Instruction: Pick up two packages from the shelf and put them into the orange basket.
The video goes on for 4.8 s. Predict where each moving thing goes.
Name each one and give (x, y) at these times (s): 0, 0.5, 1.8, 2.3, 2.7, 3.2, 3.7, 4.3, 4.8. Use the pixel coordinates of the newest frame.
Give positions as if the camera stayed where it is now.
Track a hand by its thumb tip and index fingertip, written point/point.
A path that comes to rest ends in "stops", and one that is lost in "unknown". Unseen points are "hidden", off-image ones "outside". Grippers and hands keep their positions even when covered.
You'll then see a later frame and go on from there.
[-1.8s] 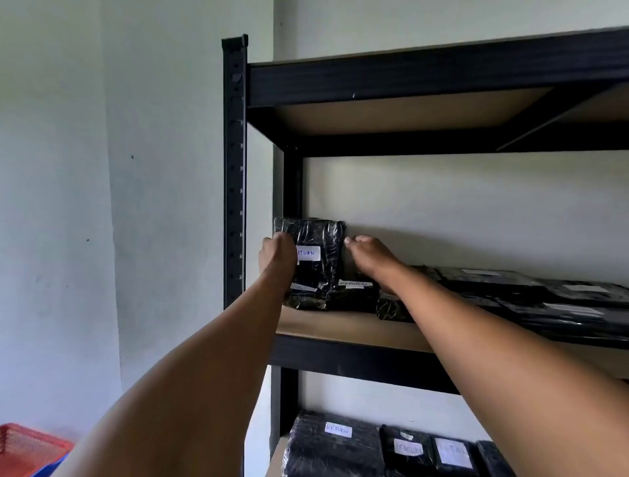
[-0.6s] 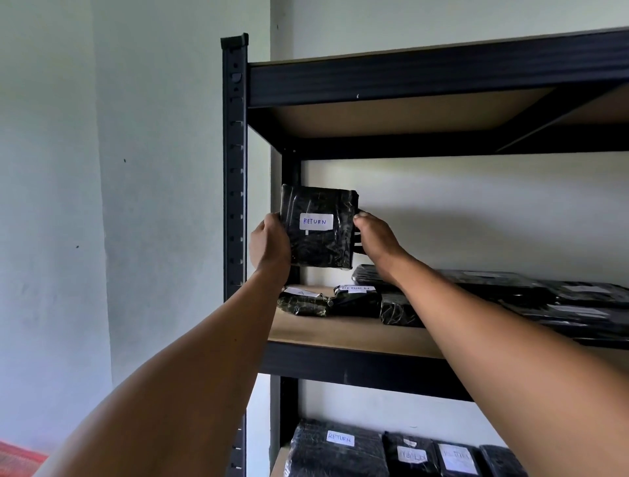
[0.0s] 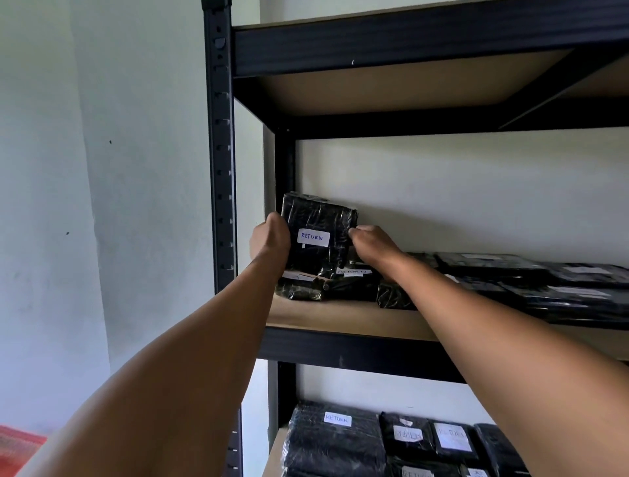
small black package labeled A: (300, 286) (300, 286) (302, 281) (302, 256) (299, 260) (304, 293) (280, 293) stops
small black package labeled RETURN: (352, 283) (352, 283) (352, 283) (352, 283) (352, 283) (352, 283) (352, 283) (359, 276) (359, 259)
right hand: (353, 231)/(357, 243) (341, 229)/(350, 227) (329, 277)/(332, 274) (329, 256)/(335, 272) (335, 264)/(333, 270) (345, 259)/(345, 273) (383, 265)/(394, 278) (392, 270)/(392, 277) (391, 261)/(373, 257)

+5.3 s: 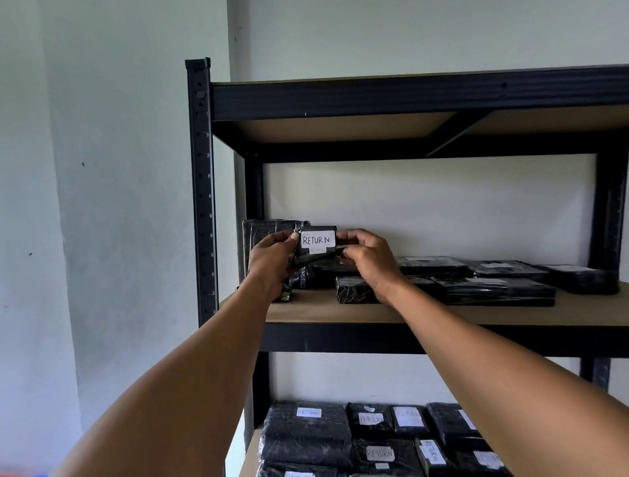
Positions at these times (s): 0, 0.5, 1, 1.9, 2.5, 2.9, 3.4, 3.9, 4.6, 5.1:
small black package labeled RETURN: (317, 244) (321, 243) (332, 250) (336, 255) (329, 259) (319, 252) (313, 247) (315, 249) (303, 250) (235, 315)
long black package labeled RETURN: (369, 290) (369, 290) (369, 290) (369, 290) (382, 289) (373, 276) (395, 245) (392, 247) (370, 251) (363, 390)
left hand: (299, 236)/(297, 235) (305, 234)/(301, 236) (319, 246)/(324, 249) (322, 255)/(326, 248) (316, 258)/(321, 250) (306, 250)/(311, 243) (298, 243)/(300, 238) (298, 241)/(302, 232) (300, 242)/(302, 232) (269, 263)/(280, 250)
right hand: (346, 256)/(335, 241) (350, 255)/(337, 238) (394, 256)/(389, 264) (411, 265)/(424, 270) (399, 276)/(403, 283) (406, 263)/(401, 264) (426, 246)/(432, 231) (424, 246)/(431, 227) (444, 249)/(450, 232) (488, 294)/(489, 267)

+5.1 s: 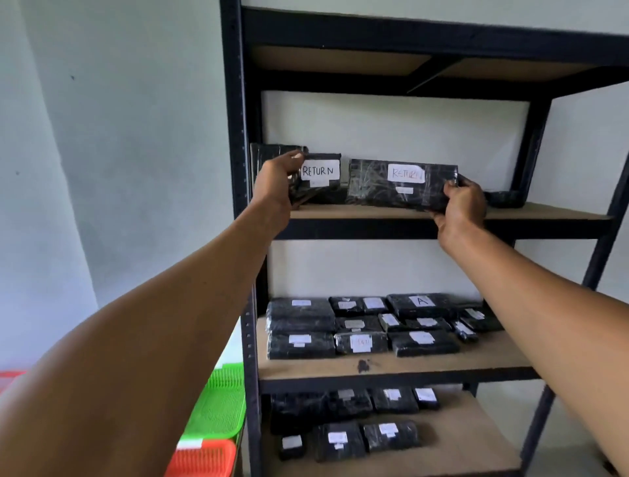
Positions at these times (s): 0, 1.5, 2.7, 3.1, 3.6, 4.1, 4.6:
small black package labeled RETURN: (318, 174) outside outside outside outside outside hidden
long black package labeled RETURN: (402, 184) (167, 467) outside outside (167, 476) (157, 475) outside
left hand: (303, 164)/(308, 157) (99, 473)/(106, 469) outside outside outside outside (156, 435)/(159, 422)
right hand: (444, 189)/(446, 173) (208, 450)/(223, 443) outside/(222, 463) outside outside outside (225, 425)/(234, 423)

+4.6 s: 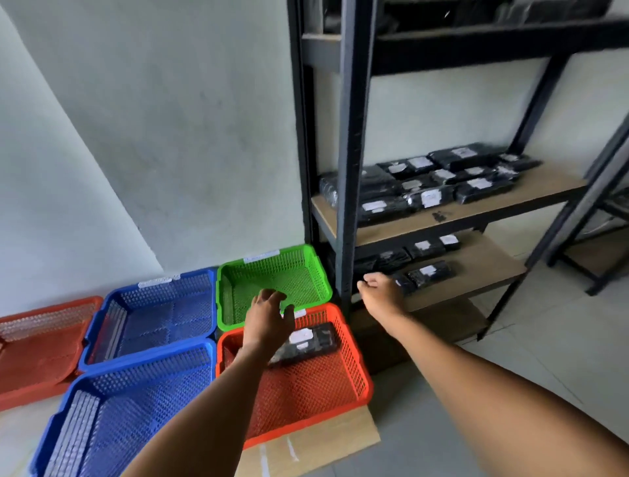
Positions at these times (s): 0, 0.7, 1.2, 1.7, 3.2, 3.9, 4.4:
black package labeled B: hidden (422, 9) (422, 9) (422, 9) outside outside outside
left hand: (291, 308)/(284, 299) (491, 93)/(469, 85) outside outside outside outside outside
right hand: (359, 284)/(361, 282) (596, 69)/(586, 64) outside outside outside outside outside

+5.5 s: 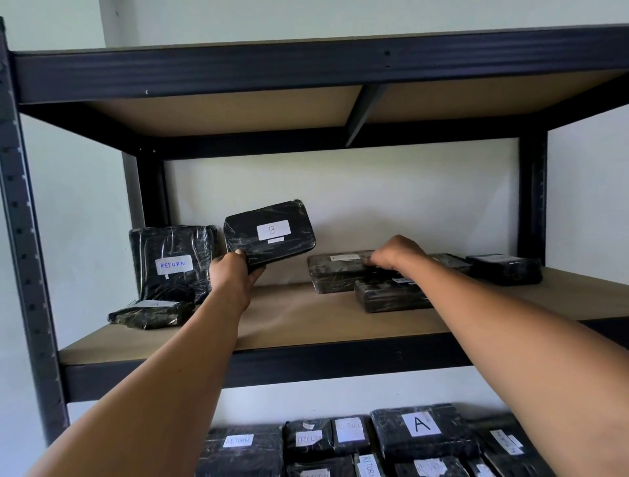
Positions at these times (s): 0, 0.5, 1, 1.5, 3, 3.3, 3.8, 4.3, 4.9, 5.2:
black package labeled B: (270, 233) (267, 233) (271, 235) (261, 233) (268, 226) (252, 232) (122, 313) outside outside outside
rectangular black package labeled RETURN: (344, 270) (332, 265) (325, 265) (351, 235) (392, 222) (417, 222) (396, 283) (180, 408) outside outside
left hand: (244, 255)/(245, 254) (243, 260)/(241, 254) (246, 267)/(247, 254) (232, 265)/(230, 254) (234, 252)/(235, 241) (212, 261)/(215, 247) (55, 354)/(77, 325) outside outside outside
right hand: (364, 261)/(383, 263) (363, 264)/(377, 260) (349, 264)/(362, 259) (374, 226)/(375, 230) (432, 218)/(417, 221) (456, 233)/(439, 236) (442, 324)/(430, 329) outside outside outside

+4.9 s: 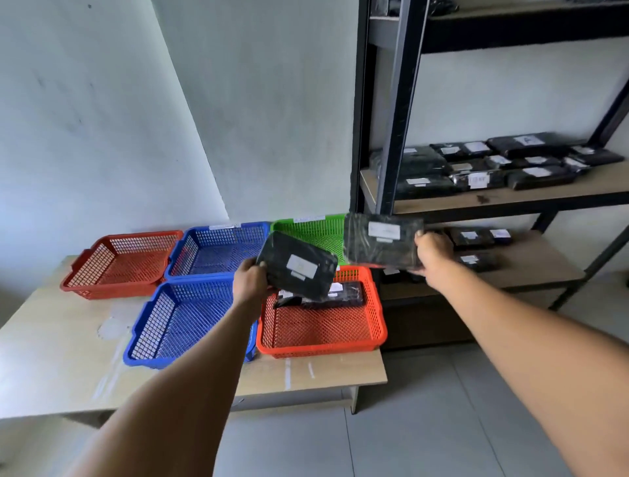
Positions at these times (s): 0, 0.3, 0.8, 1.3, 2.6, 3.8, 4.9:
small black package labeled RETURN: (287, 298) (287, 298) (287, 298) (287, 298) (287, 298) (288, 283) (343, 275)
black package labeled B: (298, 266) (297, 306) (292, 305) (273, 289) (271, 294) (267, 298) (291, 327)
rectangular black package labeled RETURN: (384, 241) (366, 279) (357, 294) (341, 307) (331, 315) stops
left hand: (264, 269)/(267, 261) (266, 309)/(271, 302) (265, 297)/(269, 292) (247, 289)/(245, 287) (245, 278)/(252, 277) (247, 274)/(254, 275) (291, 299)/(283, 296)
right hand: (417, 233)/(413, 240) (398, 269)/(394, 276) (383, 278)/(383, 284) (370, 299)/(373, 302) (338, 338)/(328, 299) (293, 289)/(294, 276) (342, 285)/(351, 272)

